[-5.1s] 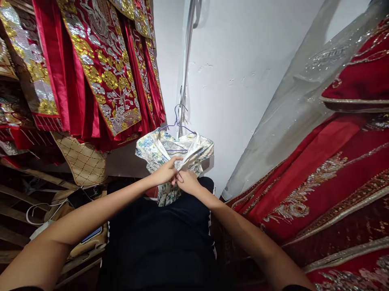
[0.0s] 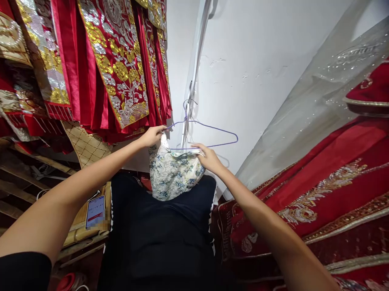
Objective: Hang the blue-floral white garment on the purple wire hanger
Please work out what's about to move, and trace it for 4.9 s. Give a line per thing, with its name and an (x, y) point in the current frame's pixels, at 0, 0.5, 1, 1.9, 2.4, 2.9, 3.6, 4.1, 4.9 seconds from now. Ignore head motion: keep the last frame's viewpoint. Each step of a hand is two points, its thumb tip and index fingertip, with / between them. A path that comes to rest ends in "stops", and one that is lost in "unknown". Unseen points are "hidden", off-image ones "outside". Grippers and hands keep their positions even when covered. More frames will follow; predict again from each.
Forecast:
blue-floral white garment: (175, 171) (181, 160) (179, 161) (148, 172) (175, 160) (172, 158) (178, 158) stops
purple wire hanger: (193, 133) (185, 127) (184, 125) (162, 134) (185, 124) (186, 131) stops
left hand: (161, 135)/(168, 131) (153, 121)/(154, 119) (159, 124)/(155, 127) (183, 123)/(186, 129) (164, 158)/(161, 150) (170, 171)/(170, 170) (173, 175)/(175, 177) (165, 175)/(164, 169) (180, 170)/(180, 167)
right hand: (199, 155)/(194, 147) (217, 145)/(215, 147) (205, 139)/(199, 138) (189, 156)/(193, 135) (200, 146)/(207, 125) (172, 174)/(170, 180) (182, 168)/(181, 175) (174, 174)/(174, 183) (175, 180)/(174, 183)

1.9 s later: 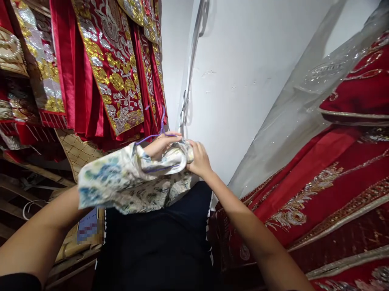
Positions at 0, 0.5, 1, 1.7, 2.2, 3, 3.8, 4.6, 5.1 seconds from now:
blue-floral white garment: (143, 179) (170, 166) (167, 164) (173, 164) (171, 164) (173, 165) (174, 166) (176, 163) (174, 169)
purple wire hanger: (157, 141) (179, 132) (180, 138) stops
left hand: (177, 130)/(180, 136) (159, 165)/(156, 157) (166, 178)/(165, 177) (168, 182)/(170, 183) (160, 182)/(159, 175) (176, 176)/(176, 173) (177, 180)/(182, 180) (186, 137)/(176, 131) (182, 145)/(177, 139)
right hand: (184, 162)/(187, 142) (194, 153)/(201, 132) (167, 180)/(165, 187) (177, 174)/(176, 181) (170, 181)/(169, 190) (171, 186)/(169, 190) (172, 185)/(172, 186) (171, 181)/(173, 184) (182, 141)/(180, 143)

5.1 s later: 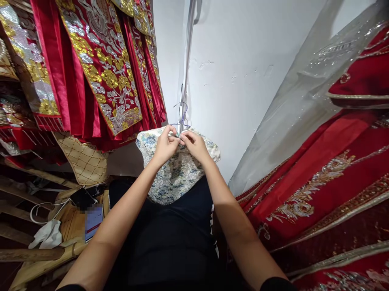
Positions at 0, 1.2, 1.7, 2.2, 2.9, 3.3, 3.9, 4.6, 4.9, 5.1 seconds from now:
blue-floral white garment: (175, 166) (193, 170) (168, 184) (188, 195) (177, 171) (169, 173) (171, 175) (170, 175) (165, 175) (161, 173)
purple wire hanger: (182, 126) (182, 126) (182, 126) (182, 126) (182, 126) (182, 126) (184, 137) stops
left hand: (181, 141)/(176, 135) (172, 140)/(171, 139) (161, 167)/(161, 167) (197, 210)/(198, 204) (159, 176)/(148, 174) (141, 151)/(138, 152) (144, 144)/(141, 147) (148, 140)/(147, 139) (139, 142)/(141, 140) (142, 137)/(147, 135)

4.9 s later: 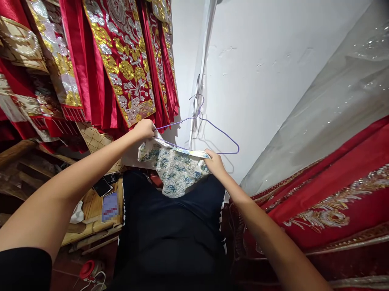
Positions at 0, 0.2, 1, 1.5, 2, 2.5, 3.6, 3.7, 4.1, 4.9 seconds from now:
blue-floral white garment: (176, 168) (172, 166) (192, 165) (192, 162) (189, 160) (196, 150) (171, 150) (178, 146) (179, 159) (176, 157)
purple wire hanger: (197, 132) (197, 131) (196, 128) (192, 126) (194, 122) (218, 107) (177, 111) (191, 102) (189, 126) (191, 124)
left hand: (152, 135)/(154, 133) (155, 129)/(160, 128) (171, 124)/(176, 124) (173, 119)/(176, 119) (163, 121)/(167, 125) (187, 110)/(188, 101) unknown
right hand: (207, 159)/(206, 159) (206, 161)/(205, 160) (232, 150)/(232, 142) (228, 141)/(227, 144) (230, 132)/(224, 132) (253, 128)/(237, 129) (205, 126)/(209, 119) (214, 122)/(219, 116) (214, 146)/(216, 139) (185, 170)/(186, 171)

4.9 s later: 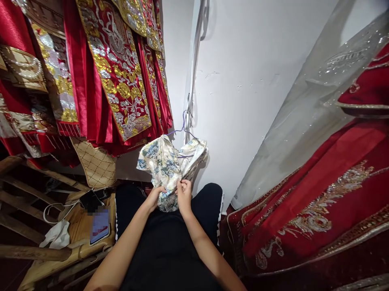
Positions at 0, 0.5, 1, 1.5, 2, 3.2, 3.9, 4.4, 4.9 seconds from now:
blue-floral white garment: (170, 170) (170, 171) (173, 171) (176, 169) (178, 167) (169, 171) (180, 191) (176, 192) (167, 182)
right hand: (179, 183)/(180, 184) (178, 184)/(179, 186) (181, 184)/(179, 190) (177, 186)/(177, 194) (184, 155)/(184, 161) (181, 171)/(181, 177) (185, 168)/(181, 175) (178, 176)/(174, 174) (190, 156)/(188, 157)

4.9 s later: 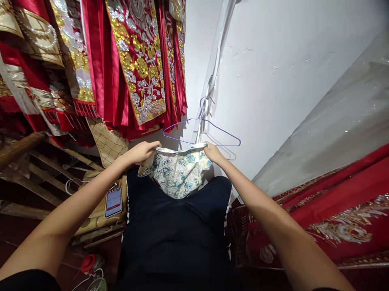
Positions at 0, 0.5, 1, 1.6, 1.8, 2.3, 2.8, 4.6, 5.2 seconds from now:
blue-floral white garment: (179, 170) (189, 167) (185, 171) (193, 169) (199, 163) (202, 158) (194, 158) (190, 158) (190, 158)
purple wire hanger: (201, 131) (201, 131) (204, 134) (204, 130) (205, 127) (201, 122) (200, 123) (203, 128) (203, 128)
left hand: (155, 152)/(160, 152) (161, 137)/(168, 138) (173, 131)/(167, 132) (185, 123)/(183, 127) (187, 122)/(183, 127) (173, 124)/(171, 129) (176, 124)/(172, 130) (180, 172)/(181, 167) (185, 185)/(189, 180)
right hand: (206, 146)/(203, 147) (214, 154)/(215, 158) (209, 158)/(209, 162) (232, 153)/(237, 137) (242, 145)/(242, 134) (233, 131)/(222, 136) (258, 131)/(231, 134) (189, 165)/(190, 175) (189, 173)/(189, 183)

